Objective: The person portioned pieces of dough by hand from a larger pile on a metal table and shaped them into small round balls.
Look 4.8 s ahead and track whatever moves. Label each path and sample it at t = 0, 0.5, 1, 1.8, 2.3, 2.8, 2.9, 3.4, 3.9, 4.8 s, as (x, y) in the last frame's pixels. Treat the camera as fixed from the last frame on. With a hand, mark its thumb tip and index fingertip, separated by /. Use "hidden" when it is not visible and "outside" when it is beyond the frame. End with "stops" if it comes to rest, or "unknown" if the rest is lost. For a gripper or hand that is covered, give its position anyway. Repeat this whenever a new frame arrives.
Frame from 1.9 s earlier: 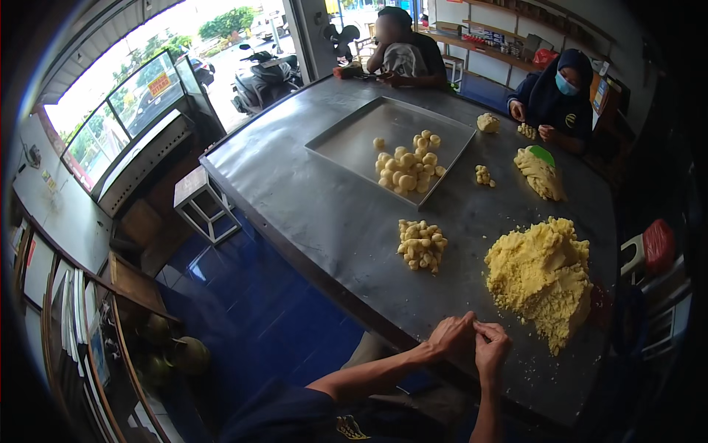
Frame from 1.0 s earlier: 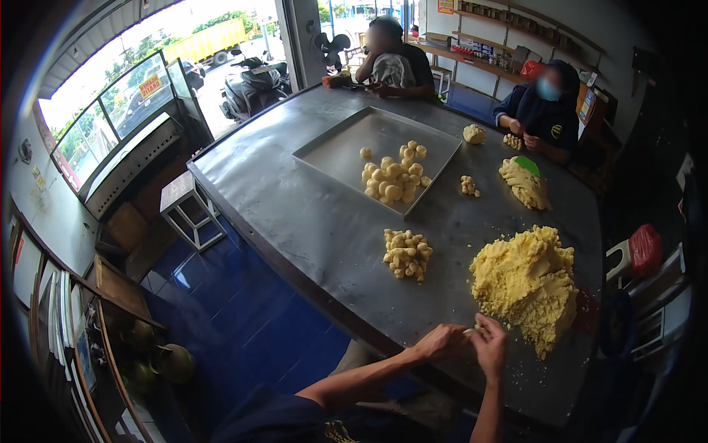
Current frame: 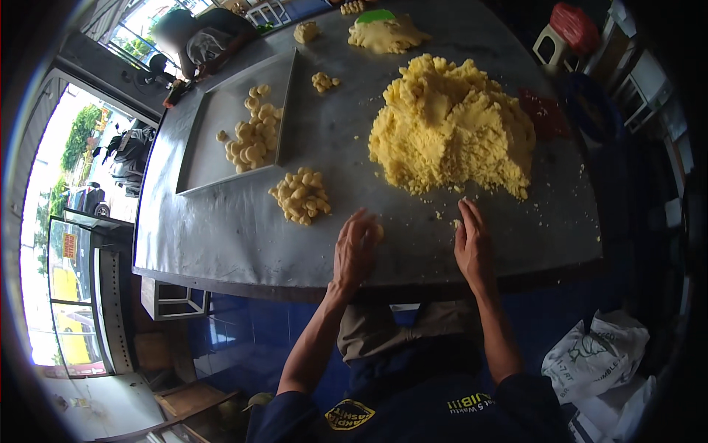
left hand: (370, 228)/(371, 224) (376, 195)/(370, 188) (306, 190)/(295, 173) (311, 193)/(306, 184) (291, 206)/(285, 206) (326, 213)/(329, 205) (362, 229)/(358, 226) (396, 208)/(387, 197) (391, 212)/(383, 203) (372, 233)/(364, 220)
right hand: (463, 224)/(463, 203) (464, 201)/(459, 193) (478, 176)/(468, 148) (473, 189)/(469, 175) (478, 197)/(474, 185) (470, 208)/(469, 187) (471, 206)/(468, 188) (471, 213)/(469, 193) (481, 214)/(479, 191) (480, 216)/(474, 193)

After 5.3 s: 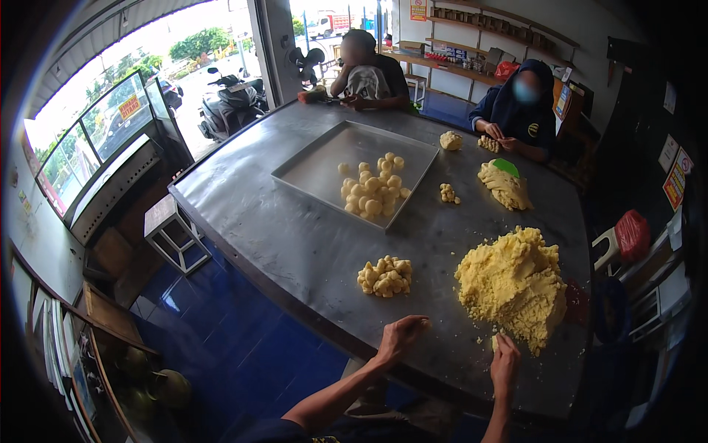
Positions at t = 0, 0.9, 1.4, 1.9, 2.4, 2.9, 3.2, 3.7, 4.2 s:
right hand: (499, 348)/(501, 331) (533, 115)/(499, 126) (271, 176)/(265, 203) (476, 255)/(491, 231) (615, 195)/(633, 211) (675, 277)/(678, 287) (672, 249)/(677, 247) (519, 325)/(518, 315) (503, 346)/(505, 333)

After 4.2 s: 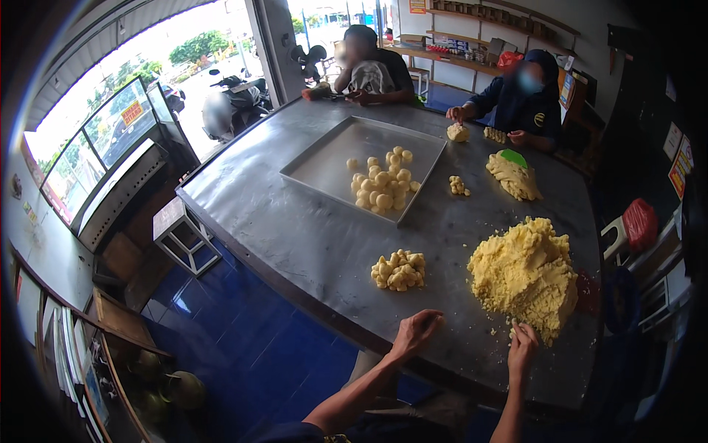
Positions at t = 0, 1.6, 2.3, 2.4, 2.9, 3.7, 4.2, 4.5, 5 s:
small dough ball: (439, 320) (469, 326) (460, 329) (459, 328) (467, 332) (453, 327) (442, 323) hidden hidden
small lump of crumbly yellow dough: (514, 331) (479, 322) hidden hidden hidden hidden hidden hidden hidden
left hand: (439, 318)/(439, 314) (471, 319)/(471, 320) (458, 338)/(457, 324) (460, 338)/(459, 325) (461, 340)/(459, 335) (452, 328)/(451, 327) (457, 290)/(450, 287) (450, 319)/(452, 302) (416, 263)/(418, 254)
right hand: (515, 336)/(517, 323) (476, 332)/(480, 316) (460, 335)/(460, 329) (457, 336)/(457, 328) (462, 335)/(469, 315) (514, 312)/(524, 296) (517, 285)/(529, 272) (516, 298)/(524, 286) (511, 323)/(518, 310)

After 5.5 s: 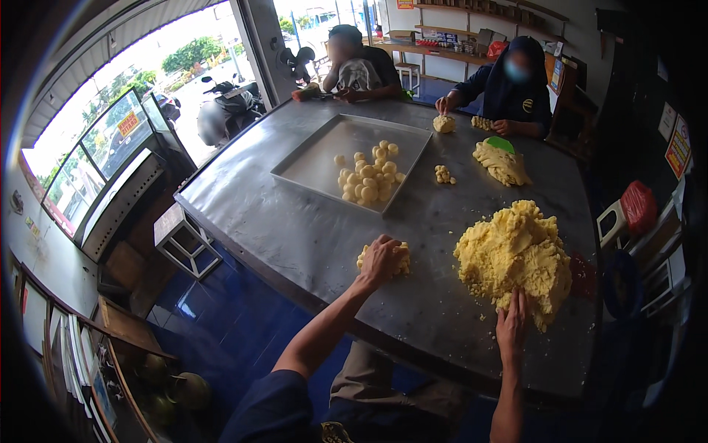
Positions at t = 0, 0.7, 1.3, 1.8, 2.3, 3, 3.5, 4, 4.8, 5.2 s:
small dough ball: hidden hidden hidden hidden (427, 302) (440, 302) (453, 309) (446, 317) (462, 315) hidden
small lump of crumbly yellow dough: hidden hidden hidden hidden hidden (512, 324) (467, 309) (447, 320) hidden hidden
left hand: (401, 253)/(400, 247) (410, 261)/(410, 258) (451, 285)/(446, 270) (443, 287)/(439, 276) (422, 307)/(420, 295) (440, 296)/(441, 291) (458, 309)/(458, 304) (448, 323)/(447, 312) (453, 334)/(453, 323) (458, 312)/(452, 316)
right hand: (502, 310)/(519, 287) (501, 323)/(515, 302) (498, 323)/(505, 309) (506, 330)/(514, 311) (507, 326)/(509, 316) (512, 329)/(514, 315) (466, 320)/(466, 306) (450, 321)/(448, 312) (453, 326)/(459, 299) (496, 316)/(500, 298)

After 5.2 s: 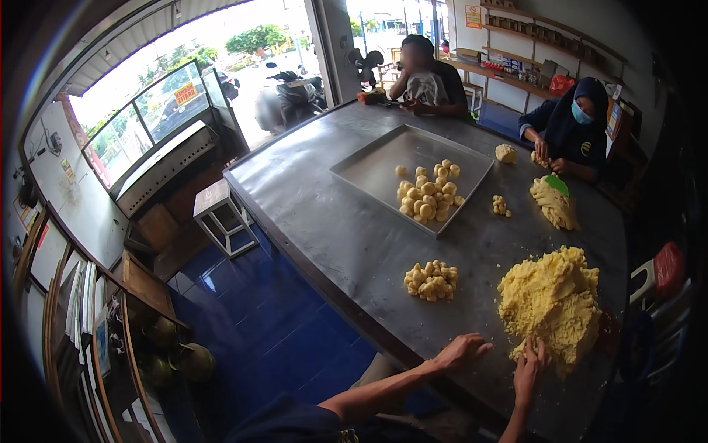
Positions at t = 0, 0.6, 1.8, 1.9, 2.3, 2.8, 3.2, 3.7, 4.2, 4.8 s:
cluster of small dough pieces: (430, 280) (430, 280) (430, 280) (430, 280) (447, 283) (464, 281) (477, 286) stops
left hand: (490, 347)/(482, 350) (480, 344)/(481, 342) (436, 272)/(423, 253) (437, 278)/(421, 261) (453, 269)/(437, 269) (463, 287)/(466, 265) (485, 290)/(491, 277) (471, 286)/(483, 272) (471, 264)/(470, 260) (470, 281)/(465, 278)
right hand: (521, 358)/(530, 340) (528, 364)/(532, 352) (531, 358)/(544, 346) (533, 359)/(543, 348) (530, 363)/(542, 350) (527, 371)/(537, 355) (526, 366)/(534, 354) (529, 377)/(538, 362) stops

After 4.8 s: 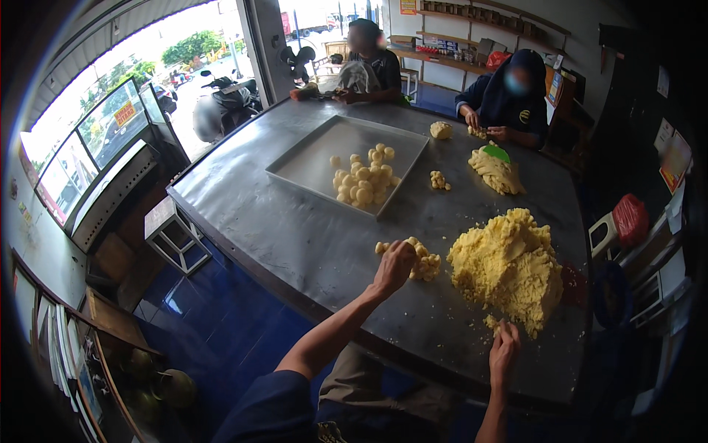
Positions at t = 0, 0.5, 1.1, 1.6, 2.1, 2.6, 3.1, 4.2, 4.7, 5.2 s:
small dough ball: hidden hidden hidden hidden (421, 323) (413, 315) (426, 311) (441, 325) (439, 321) (449, 322)
left hand: (416, 256)/(411, 254) (394, 294)/(405, 283) (441, 299)/(443, 284) (434, 308)/(436, 297) (415, 323)/(416, 315) (412, 312)/(411, 307) (429, 311)/(425, 305) (438, 330)/(438, 317) (441, 332)/(439, 321) (447, 333)/(445, 326)
right hand: (499, 337)/(503, 324) (502, 335)/(508, 320) (499, 335)/(502, 323) (493, 356)/(493, 338) (461, 319)/(453, 309) (452, 349)/(441, 337) (463, 332)/(464, 313) (446, 331)/(446, 317) (441, 329)/(440, 319) (449, 325)/(453, 309)

